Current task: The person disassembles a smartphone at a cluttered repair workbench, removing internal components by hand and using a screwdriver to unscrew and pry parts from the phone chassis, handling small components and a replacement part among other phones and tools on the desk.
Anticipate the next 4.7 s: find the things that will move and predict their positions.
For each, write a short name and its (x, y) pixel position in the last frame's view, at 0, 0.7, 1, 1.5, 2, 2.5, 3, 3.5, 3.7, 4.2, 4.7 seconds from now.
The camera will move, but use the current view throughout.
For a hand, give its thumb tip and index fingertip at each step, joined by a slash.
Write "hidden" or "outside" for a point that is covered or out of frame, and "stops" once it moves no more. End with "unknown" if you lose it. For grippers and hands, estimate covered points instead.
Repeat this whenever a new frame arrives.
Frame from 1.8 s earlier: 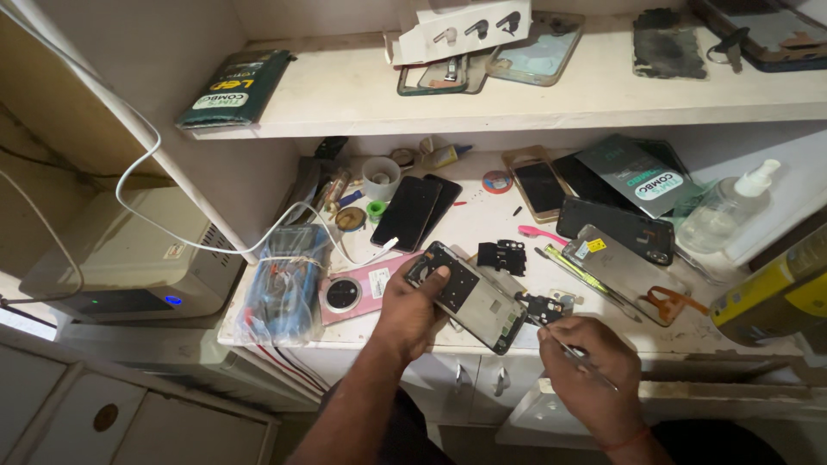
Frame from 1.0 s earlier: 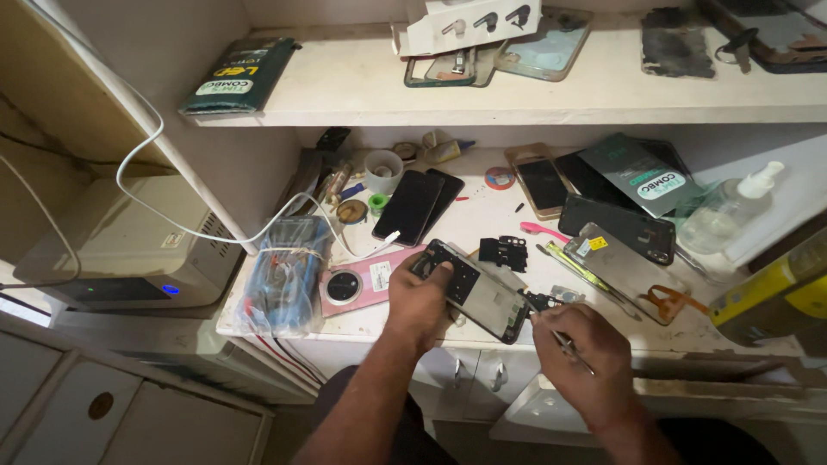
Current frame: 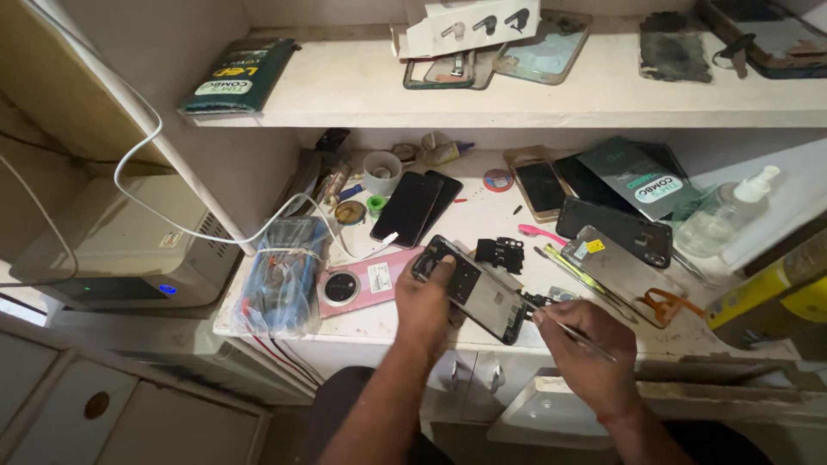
silver metal tweezers: (576, 336) (556, 363) (584, 366) (574, 372) (574, 371) (574, 372) (572, 377) (573, 372) stops
black plastic board cover with cutouts: (536, 301) (538, 293) (543, 282) stops
left hand: (451, 259)/(451, 251) (423, 253)/(449, 247) (449, 249)/(468, 245) (462, 256)/(468, 247) stops
right hand: (539, 316)/(550, 315) (534, 340)/(529, 317) (553, 334)/(552, 303) (553, 363)/(557, 336) (555, 364)/(556, 339) (553, 363)/(553, 337) (555, 364)/(553, 343) (557, 353)/(554, 337) (562, 356)/(561, 341) (559, 357)/(557, 339) (558, 351)/(557, 335)

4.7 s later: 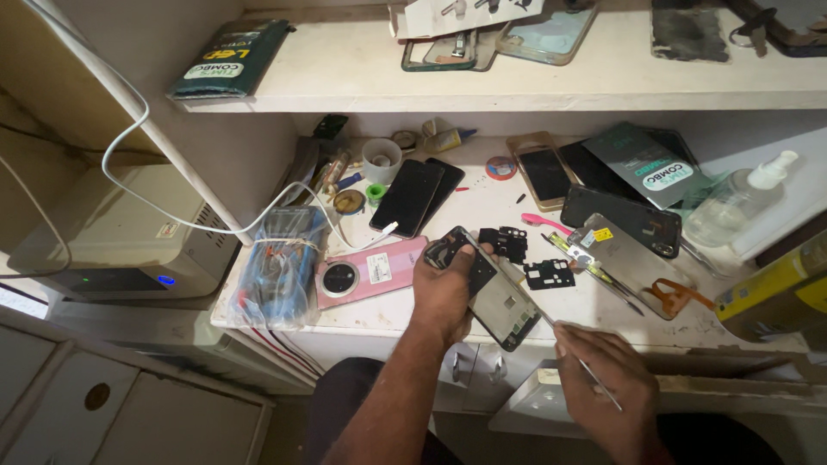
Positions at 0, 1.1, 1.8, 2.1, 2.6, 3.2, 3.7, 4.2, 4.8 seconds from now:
silver metal tweezers: (581, 363) (567, 350) (549, 332) (545, 329) (531, 309) (531, 310) (519, 292) (523, 277) (521, 271)
right hand: (562, 344)/(561, 327) (544, 329)/(544, 313) (525, 311)/(527, 297) (524, 313)/(524, 293) (513, 296)/(514, 280) (514, 299)/(513, 281) (504, 281)/(501, 262) (503, 268)/(513, 249) (498, 262)/(500, 252)

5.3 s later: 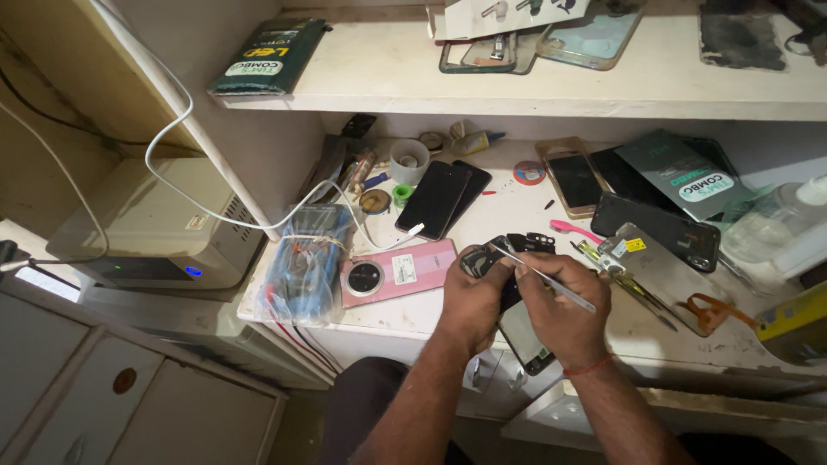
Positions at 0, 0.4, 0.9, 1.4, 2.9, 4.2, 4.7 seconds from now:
silver metal tweezers: (548, 279) (548, 277) (547, 278) (550, 278) (598, 315) (600, 306) (603, 310)
right hand: (522, 270)/(521, 259) (522, 268)/(522, 258) (523, 269)/(522, 257) (529, 264)/(530, 257) (571, 297)/(567, 287) (574, 301)/(571, 283) (567, 281)/(544, 278)

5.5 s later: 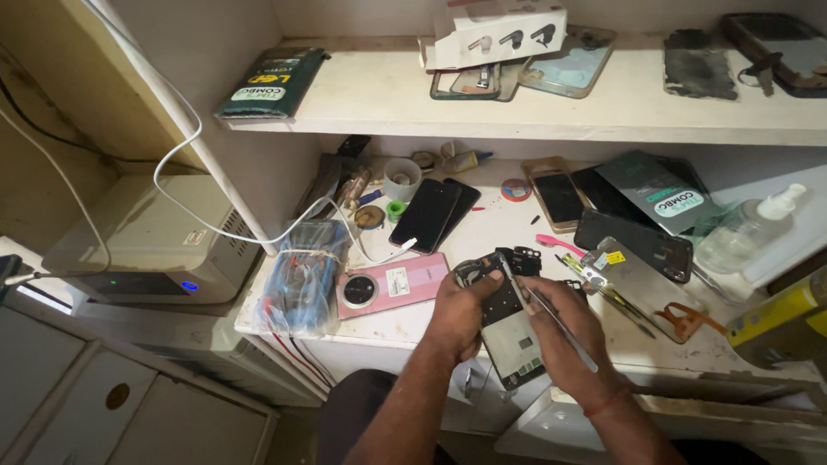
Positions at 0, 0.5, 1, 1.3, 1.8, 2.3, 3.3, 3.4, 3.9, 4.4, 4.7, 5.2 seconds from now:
silver metal tweezers: (561, 325) (576, 319) (616, 399) (606, 400) (599, 403) (581, 391) (597, 397) (597, 397) (597, 397) (598, 392) (608, 384) (573, 317)
right hand: (531, 307)/(523, 282) (555, 302)/(542, 268) (582, 369)/(591, 356) (572, 366)/(579, 360) (566, 374)/(575, 366) (557, 363)/(561, 352) (569, 372)/(576, 359) (568, 374)/(577, 361) (568, 376)/(576, 364) (569, 365)/(575, 358) (569, 361)/(577, 349) (535, 299)/(545, 284)

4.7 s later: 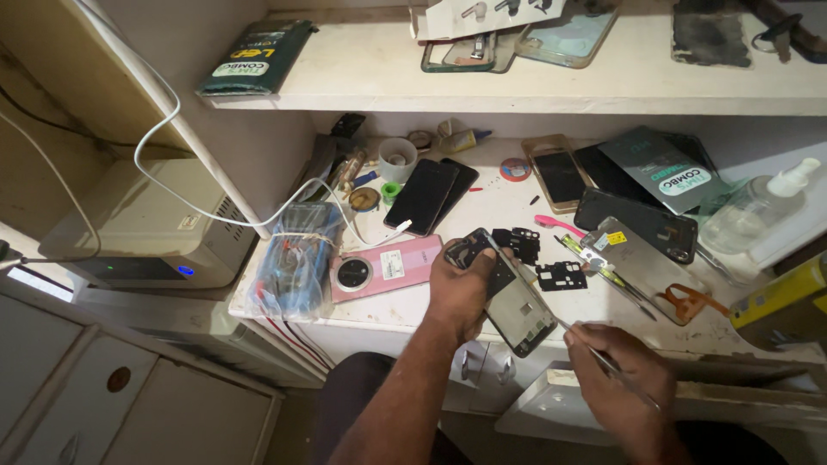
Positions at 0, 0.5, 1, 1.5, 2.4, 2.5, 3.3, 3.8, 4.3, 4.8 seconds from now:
silver metal tweezers: (609, 366) (572, 298) (536, 266) (534, 264) (599, 359) (601, 365) (575, 338) (566, 323) (557, 313) (542, 292)
right hand: (569, 343)/(577, 331) (534, 280)/(544, 265) (508, 254)/(510, 239) (508, 250)/(510, 237) (568, 336)/(573, 326) (571, 340)/(575, 327) (545, 316)/(550, 302) (536, 305)/(544, 288) (530, 294)/(531, 273) (518, 272)/(521, 259)

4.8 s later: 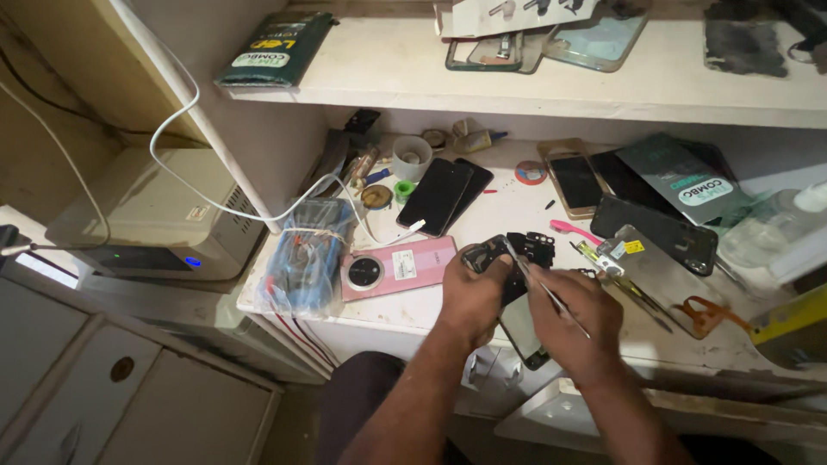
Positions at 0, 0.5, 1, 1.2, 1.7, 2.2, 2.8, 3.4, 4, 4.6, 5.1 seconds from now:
silver metal tweezers: (557, 300) (549, 281) (558, 281) (570, 271) (577, 244) (578, 246) (577, 240) (584, 241) (582, 243) stops
left hand: (509, 260)/(506, 255) (512, 259)/(509, 254) (517, 262)/(511, 257) (515, 264)/(508, 258) (517, 266)/(513, 260) (519, 268)/(515, 258) stops
right hand: (532, 278)/(536, 265) (527, 264)/(528, 250) (534, 266)/(535, 252) (536, 257)/(539, 245) (545, 238)/(537, 248) (546, 239)/(541, 246) (544, 238)/(543, 243) (550, 234)/(546, 241) (553, 240)/(546, 246) (554, 239)/(548, 245) (546, 241)/(545, 241)

